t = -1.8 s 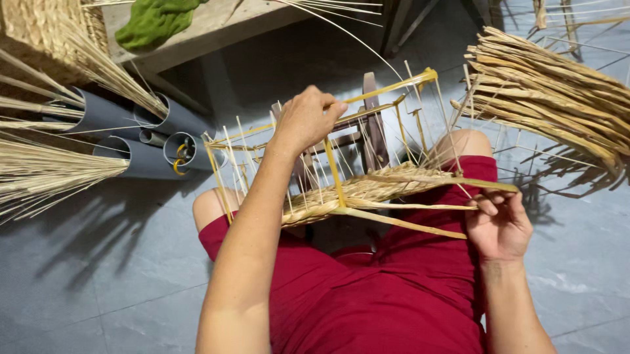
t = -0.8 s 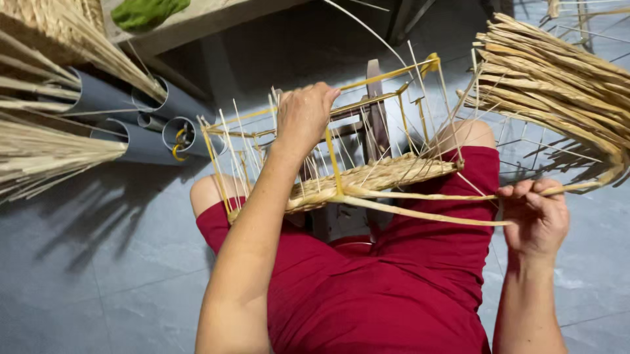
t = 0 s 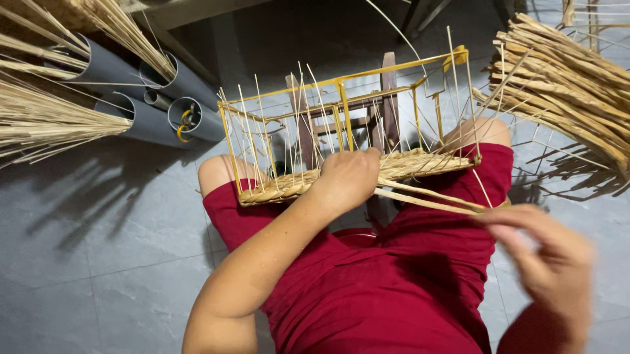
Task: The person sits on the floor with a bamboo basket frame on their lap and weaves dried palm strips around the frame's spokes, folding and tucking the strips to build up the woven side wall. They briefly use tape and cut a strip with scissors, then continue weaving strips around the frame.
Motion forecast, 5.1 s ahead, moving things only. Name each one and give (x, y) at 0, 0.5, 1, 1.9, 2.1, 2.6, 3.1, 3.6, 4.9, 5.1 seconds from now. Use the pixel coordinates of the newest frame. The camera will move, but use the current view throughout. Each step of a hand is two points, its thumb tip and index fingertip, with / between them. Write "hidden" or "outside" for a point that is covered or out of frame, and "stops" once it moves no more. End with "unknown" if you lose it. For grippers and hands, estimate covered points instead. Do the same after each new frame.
shorter dried palm strip: (433, 205) (432, 193) (410, 240) (461, 114) (453, 116) (484, 141) (483, 123) (469, 193) (467, 191) (468, 188)
long dried palm strip: (458, 201) (457, 187) (444, 210) (485, 244) (489, 244) (403, 204) (431, 223) (429, 222) (457, 174) (454, 167)
left hand: (366, 170)/(367, 163) (361, 176)/(367, 169) (354, 176)/(361, 174) (361, 175)/(365, 167) (357, 176)/(364, 168) (372, 170)/(374, 163) (376, 168)/(378, 169) (370, 170)/(378, 170) (374, 177)/(372, 169) (375, 183)/(375, 172)
right hand: (492, 225)/(484, 212) (409, 215)/(413, 189) (390, 243)/(393, 234) (387, 183)/(389, 161) (387, 170)/(389, 156) (390, 164)/(390, 161) (402, 167)/(403, 154) (428, 198)/(410, 180) (411, 190)/(413, 188) (393, 175)/(402, 153)

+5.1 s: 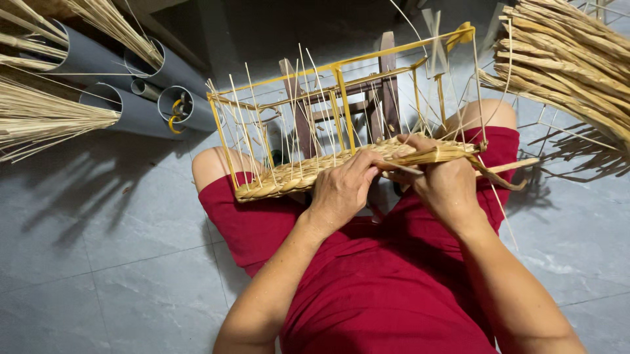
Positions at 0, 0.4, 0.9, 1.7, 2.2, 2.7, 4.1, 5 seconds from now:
shorter dried palm strip: (472, 174) (438, 196) (504, 205) (440, 194) (435, 186) (437, 179) (383, 81) (482, 177)
long dried palm strip: (458, 152) (478, 162) (415, 169) (429, 168) (431, 171) (415, 173) (493, 231) (418, 184)
left hand: (376, 171)/(376, 159) (372, 159)/(373, 151) (383, 170)/(393, 146) (382, 159)/(363, 146) (391, 150)/(384, 144) (397, 160)/(391, 158) (380, 151)/(374, 148) (399, 158)/(396, 156)
right hand: (395, 163)/(404, 139) (467, 139)/(465, 137) (430, 140)/(422, 129) (431, 170)/(457, 175) (438, 199)/(448, 184) (428, 181)/(429, 168) (402, 170)/(399, 145) (426, 170)/(437, 166)

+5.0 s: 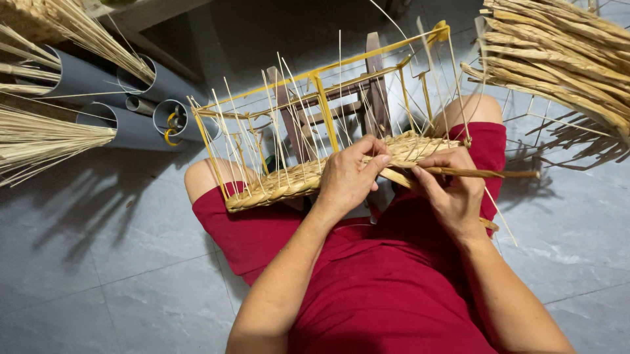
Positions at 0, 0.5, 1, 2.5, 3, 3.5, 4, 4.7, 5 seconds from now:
yellow basket frame with spokes and woven wall: (330, 128) (333, 123) (337, 118) (340, 119) (338, 120) stops
long dried palm strip: (408, 183) (435, 190) (439, 195) stops
left hand: (389, 157)/(386, 156) (367, 192)/(371, 171) (298, 197)/(290, 184) (261, 181)/(255, 179) (264, 190)/(257, 188) (311, 199)/(310, 184) (279, 194)/(270, 178) (289, 198)/(281, 186) (284, 201)/(278, 188)
right hand: (417, 168)/(427, 163) (453, 184)/(454, 173) (365, 200)/(352, 187) (316, 163)/(325, 159) (324, 155)/(331, 150) (310, 160)/(319, 156) (321, 154)/(336, 154) (327, 192)/(316, 176) (339, 192)/(326, 178)

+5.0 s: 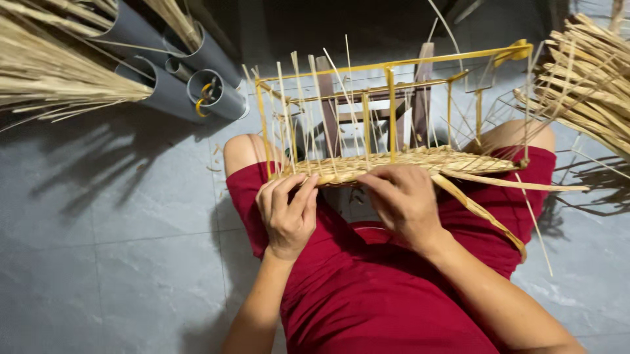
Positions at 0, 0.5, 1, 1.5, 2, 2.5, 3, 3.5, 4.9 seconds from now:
yellow basket frame with spokes and woven wall: (391, 118) (389, 124) (383, 126) (382, 127) (371, 129) (375, 127) (382, 128) stops
shorter dried palm strip: (517, 184) (517, 184) (517, 184) (479, 182) (491, 189) (482, 184) (494, 183) (494, 183) (517, 170)
long dried palm strip: (484, 214) (484, 214) (484, 214) (484, 214) (484, 214) (484, 214) (484, 214) (484, 214) (534, 187)
golden dried palm strip: hidden hidden hidden hidden hidden (629, 123) (596, 230) (452, 217) (424, 170)
left hand: (314, 191)/(315, 177) (424, 179)/(422, 162) (410, 159)/(395, 129) (437, 184)/(441, 154) (418, 172)/(414, 162) (414, 172)/(414, 161) (458, 223)/(461, 186) (436, 220)/(439, 206) (416, 180)/(413, 176)
right hand: (373, 192)/(365, 176) (453, 169)/(456, 154) (428, 166)/(443, 141) (491, 190)/(501, 183) (544, 159)/(539, 155) (621, 103)/outside (625, 249)/(619, 233) (452, 222)/(455, 214) (422, 174)/(432, 169)

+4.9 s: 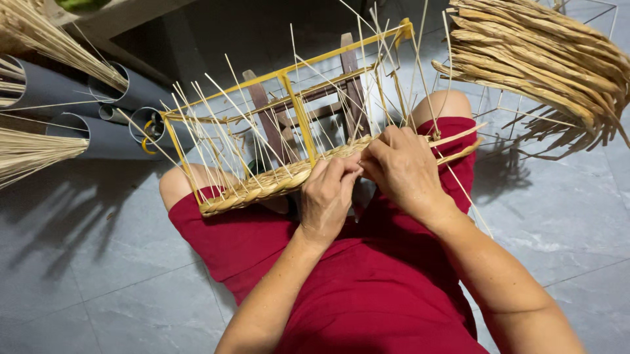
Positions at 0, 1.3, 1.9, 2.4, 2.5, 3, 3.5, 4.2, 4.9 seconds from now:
shorter dried palm strip: (443, 141) (449, 145) (441, 158) (401, 168) (401, 170) (407, 173) (392, 189) (413, 178) (414, 108)
long dried palm strip: (455, 155) (438, 125) (451, 132) (414, 160) (412, 161) (418, 158) (418, 170) (453, 161) (395, 164)
golden dried palm strip: (362, 159) (453, 151) (392, 165) (406, 170) (409, 171) (414, 175) (397, 194) (427, 182) (434, 79)
left hand: (357, 171)/(352, 168) (359, 166)/(361, 157) (369, 151)/(367, 149) (387, 160)/(393, 147) (385, 155)/(391, 148) (369, 170)/(354, 158) (372, 149)/(365, 146) (369, 147)/(363, 138) (378, 154)/(376, 148)
right hand: (363, 163)/(371, 157) (381, 151)/(378, 131) (436, 170)/(416, 165) (424, 170)/(428, 150) (425, 172)/(429, 157) (431, 178)/(439, 167) (408, 209)/(411, 198) (451, 201)/(442, 177) (402, 163)/(395, 145)

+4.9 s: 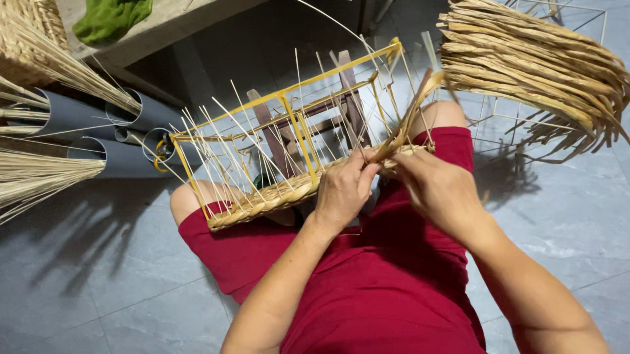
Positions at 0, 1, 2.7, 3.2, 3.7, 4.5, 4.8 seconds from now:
yellow basket frame with spokes and woven wall: (299, 143) (298, 144) (312, 137) (302, 142) stops
shorter dried palm strip: (408, 118) (402, 102) hidden hidden hidden hidden hidden
long dried palm strip: (392, 173) (406, 180) (432, 191) (432, 191) (414, 174) (444, 141) (457, 106)
golden dried palm strip: (425, 90) (435, 97) (491, 120) (471, 121) (482, 122) (482, 122) (429, 178)
right hand: (400, 171)/(392, 154) (449, 155)/(438, 152) (423, 159)/(455, 157) (452, 155)/(457, 153) (441, 189)/(430, 176) (392, 163)/(394, 125) (455, 110)/(448, 113)

